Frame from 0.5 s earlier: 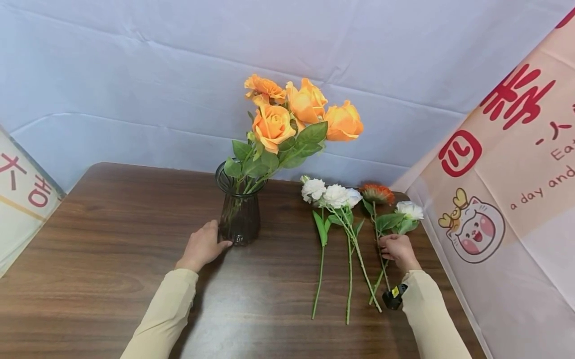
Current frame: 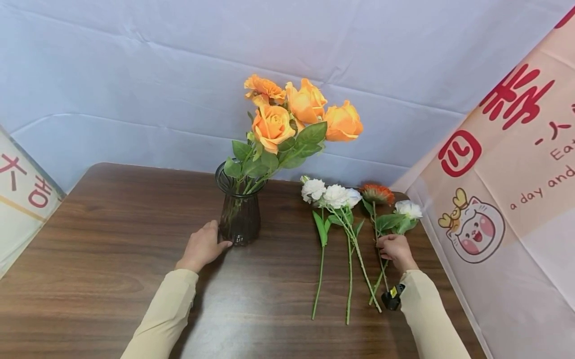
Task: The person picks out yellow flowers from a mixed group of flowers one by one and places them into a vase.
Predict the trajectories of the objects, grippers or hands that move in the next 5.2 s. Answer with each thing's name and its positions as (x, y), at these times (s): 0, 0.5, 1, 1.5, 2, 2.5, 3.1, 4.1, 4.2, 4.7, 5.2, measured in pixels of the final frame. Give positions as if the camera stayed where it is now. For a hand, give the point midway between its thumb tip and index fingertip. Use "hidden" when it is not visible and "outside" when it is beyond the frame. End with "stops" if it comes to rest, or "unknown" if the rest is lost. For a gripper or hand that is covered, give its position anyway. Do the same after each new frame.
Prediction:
right hand: (387, 244) (386, 244) (385, 244) (382, 244) (381, 243) (379, 239) (376, 237) (373, 234) stops

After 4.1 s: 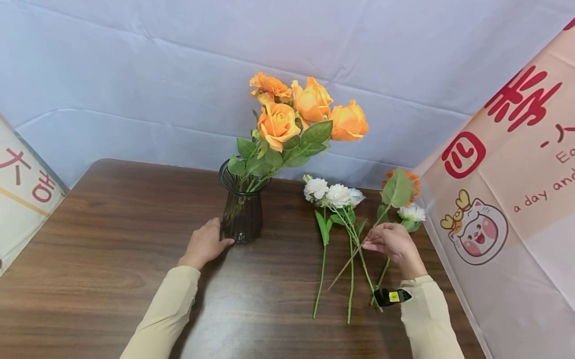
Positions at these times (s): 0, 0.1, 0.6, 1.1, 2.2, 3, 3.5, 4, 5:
dark orange sunflower with stem: (385, 211) (386, 211) (389, 211) (392, 213) (397, 213) (402, 202) (403, 193) (403, 179) (393, 160)
right hand: (376, 234) (375, 233) (374, 232) (372, 232) (370, 225) (374, 211) (375, 204) (370, 189) (350, 170)

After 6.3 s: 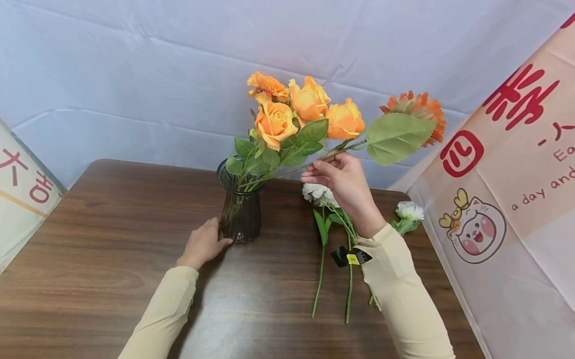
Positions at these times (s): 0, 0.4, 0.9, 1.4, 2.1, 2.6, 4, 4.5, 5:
dark orange sunflower with stem: (367, 142) (354, 138) (344, 139) (333, 142) (324, 145) (319, 146) stops
right hand: (319, 163) (309, 162) (301, 165) (294, 168) (287, 172) (284, 174) stops

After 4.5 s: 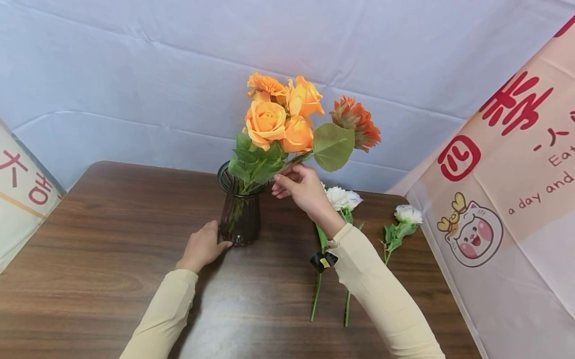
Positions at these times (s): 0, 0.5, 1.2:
right hand: (282, 178) (283, 179) (294, 187)

